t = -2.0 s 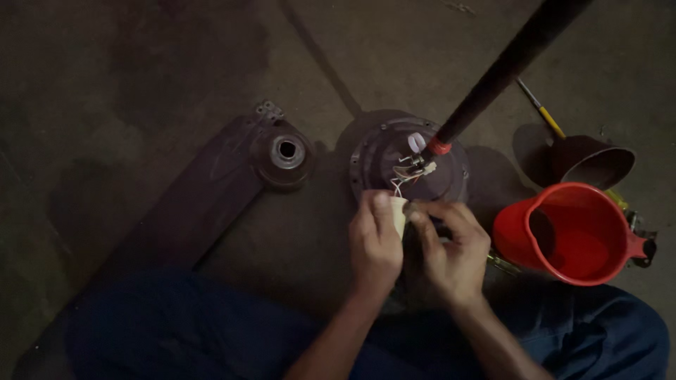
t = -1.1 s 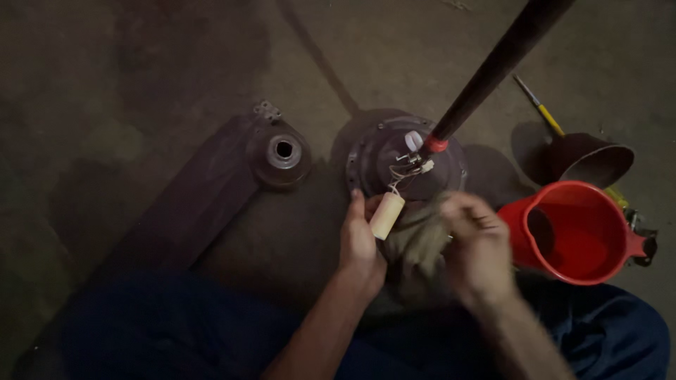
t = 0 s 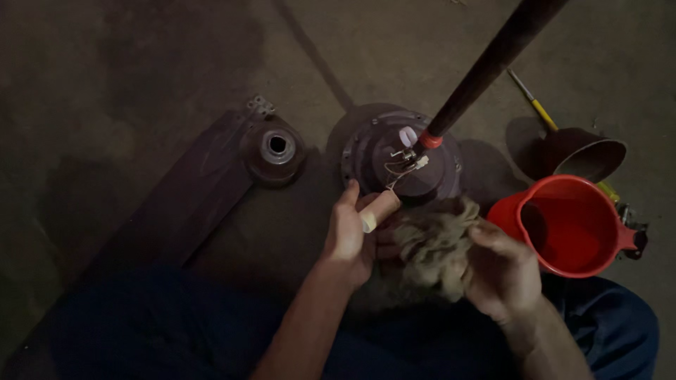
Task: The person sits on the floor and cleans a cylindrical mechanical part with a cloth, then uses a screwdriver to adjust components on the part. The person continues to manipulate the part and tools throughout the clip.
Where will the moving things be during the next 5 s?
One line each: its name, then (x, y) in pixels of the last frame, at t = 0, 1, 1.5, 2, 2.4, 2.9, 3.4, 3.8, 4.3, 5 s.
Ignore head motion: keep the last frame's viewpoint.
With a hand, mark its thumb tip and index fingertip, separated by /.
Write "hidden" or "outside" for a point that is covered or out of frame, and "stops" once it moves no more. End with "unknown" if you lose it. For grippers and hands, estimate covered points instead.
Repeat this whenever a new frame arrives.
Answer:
olive cleaning cloth: (435, 249) (378, 244) (392, 244) (391, 241) (397, 241) (390, 243) (401, 252) (402, 252) (412, 264) (412, 261)
left hand: (354, 180)/(400, 199) (336, 182)/(381, 199) (346, 188)/(389, 197) (347, 182)/(394, 202) (351, 182)/(393, 206) (351, 184)/(394, 204) (359, 182)/(407, 197) (346, 181)/(410, 198) (373, 181)/(418, 202) (365, 185)/(417, 194)
right hand: (477, 231)/(454, 223) (385, 233)/(371, 211) (392, 210)/(396, 204) (394, 227)/(390, 217) (404, 219)/(401, 207) (391, 237)/(386, 220) (410, 245)/(417, 237) (398, 238)/(411, 236) (419, 247)/(424, 264) (429, 230)/(427, 237)

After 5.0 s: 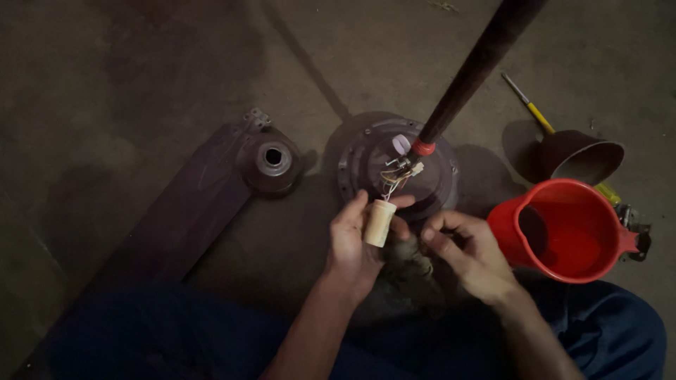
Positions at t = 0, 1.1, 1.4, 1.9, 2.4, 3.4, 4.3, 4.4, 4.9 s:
cream cylindrical capacitor: (379, 223) (383, 220) (382, 219) (384, 220) (386, 217) (383, 218) (402, 224) (402, 222) (395, 222)
olive cleaning cloth: (410, 266) (387, 260) (384, 260) (396, 251) (384, 260) (391, 261) (409, 261) (408, 260) (400, 260)
left hand: (360, 192)/(412, 199) (370, 200)/(400, 204) (371, 196)/(403, 202) (372, 193)/(400, 202) (371, 201)/(400, 206) (376, 204)/(401, 195) (403, 222)/(419, 212) (405, 231)/(422, 214) (383, 199)/(408, 204)
right hand: (426, 234)/(424, 242) (395, 242)/(389, 233) (394, 238)/(389, 230) (402, 227)/(396, 219) (390, 242)/(386, 229) (399, 241)/(392, 231) (416, 215)/(408, 206) (419, 214)/(410, 203) (403, 225)/(401, 204)

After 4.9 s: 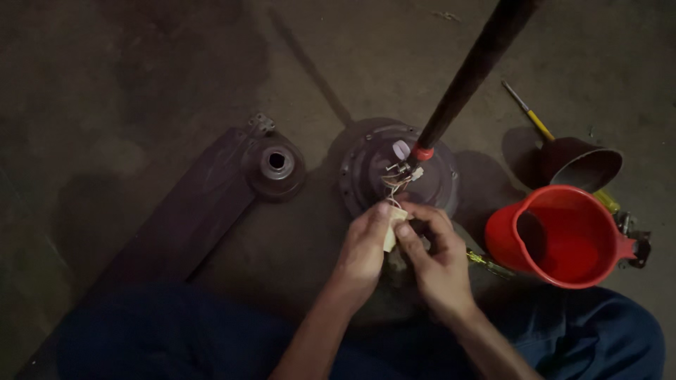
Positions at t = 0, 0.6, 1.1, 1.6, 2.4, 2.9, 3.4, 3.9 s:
cream cylindrical capacitor: (394, 227) (394, 221) (392, 224) (390, 228) (389, 228) (386, 222) stops
olive cleaning cloth: (398, 264) (396, 264) (389, 271) (391, 269) (392, 272) (398, 278) (398, 280) (405, 263)
left hand: (383, 204)/(408, 210) (385, 210)/(406, 215) (354, 202)/(401, 207) (379, 211)/(402, 204) (372, 212)/(401, 217) (363, 196)/(409, 202) (374, 192)/(395, 226) (373, 188)/(397, 221)
right hand: (401, 230)/(400, 209) (396, 237)/(398, 206) (390, 239)/(398, 206) (397, 242)/(397, 221) (389, 235)/(396, 217) (463, 213)/(426, 207) (428, 233)/(398, 225) (395, 294)/(386, 270)

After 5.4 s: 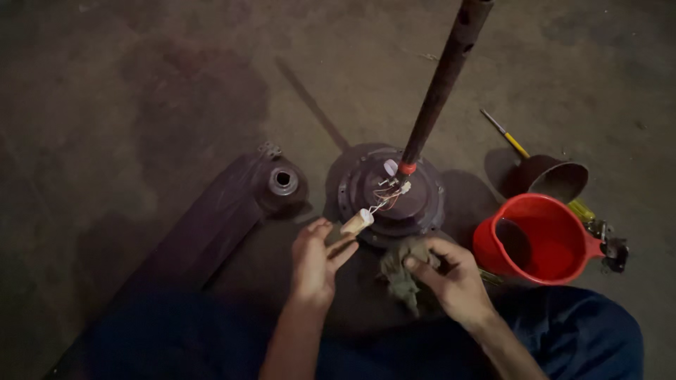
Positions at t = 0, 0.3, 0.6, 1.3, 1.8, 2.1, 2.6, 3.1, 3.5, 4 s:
olive cleaning cloth: (407, 271) (413, 264) (406, 297) (373, 325) (385, 307) (365, 305) (361, 296) (424, 322) (377, 307) (390, 303)
left hand: (325, 227)/(328, 219) (394, 321)/(391, 290) (363, 311)/(357, 323) (370, 327)/(374, 306) (351, 314)/(336, 286) (346, 299)/(365, 274) (335, 268)/(360, 281) (398, 330)/(407, 301) (372, 288)/(378, 277) (344, 264)/(329, 242)
right hand: (409, 262)/(408, 264) (413, 274)/(414, 235) (436, 257)/(426, 255) (390, 320)/(384, 291) (433, 260)/(414, 269) (385, 306)/(375, 267) (366, 301)/(357, 288) (455, 301)/(442, 282) (375, 318)/(373, 258) (413, 267)/(388, 254)

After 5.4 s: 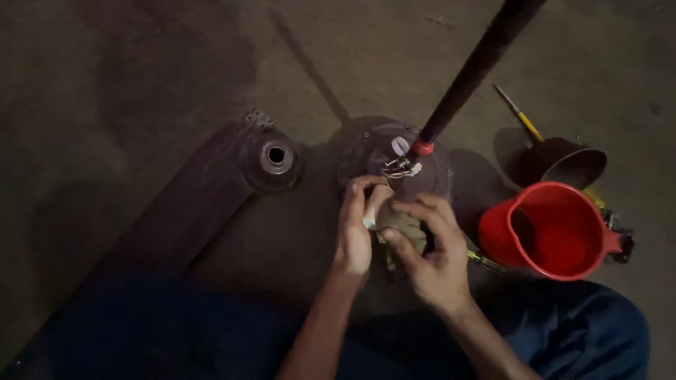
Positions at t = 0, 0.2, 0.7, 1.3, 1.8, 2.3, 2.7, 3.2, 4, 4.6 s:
cream cylindrical capacitor: (376, 207) (376, 205) (371, 213) (370, 212) (369, 218) (365, 215) (365, 217) (368, 219) (373, 214) (372, 213)
olive cleaning cloth: (402, 232) (388, 233) (384, 230) (384, 214) (386, 211) (388, 217) (377, 233) (387, 216) (386, 222) (379, 243)
left hand: (356, 185)/(382, 185) (353, 182)/(382, 189) (345, 191)/(378, 193) (340, 191)/(383, 194) (334, 195)/(384, 204) (331, 198)/(374, 194) (336, 203)/(377, 199) (333, 194)/(378, 199) (350, 193)/(386, 207) (330, 196)/(380, 198)
right hand: (390, 236)/(400, 207) (385, 241)/(389, 218) (391, 223)/(376, 204) (398, 226)/(380, 210) (397, 223)/(380, 204) (391, 227)/(381, 208) (392, 234)/(370, 218) (393, 232)/(380, 208) (404, 235)/(387, 218) (391, 229)/(370, 213)

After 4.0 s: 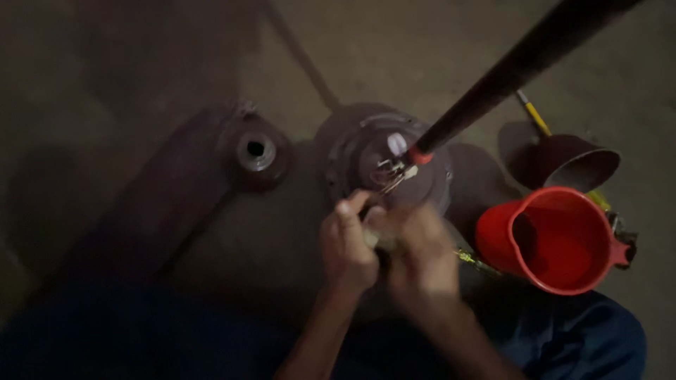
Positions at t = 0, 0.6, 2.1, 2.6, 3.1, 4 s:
olive cleaning cloth: (386, 232) (379, 260) (395, 221) (388, 220) (391, 222) hidden
left hand: (347, 202)/(387, 215) (324, 200)/(379, 203) (351, 206)/(386, 194) (351, 200)/(375, 199) (350, 199)/(378, 200) (339, 188)/(388, 188)
right hand: (406, 247)/(388, 229) (391, 243)/(369, 227) (405, 229)/(388, 207) (399, 226)/(381, 200) (406, 234)/(388, 213) (554, 228)/(563, 234)

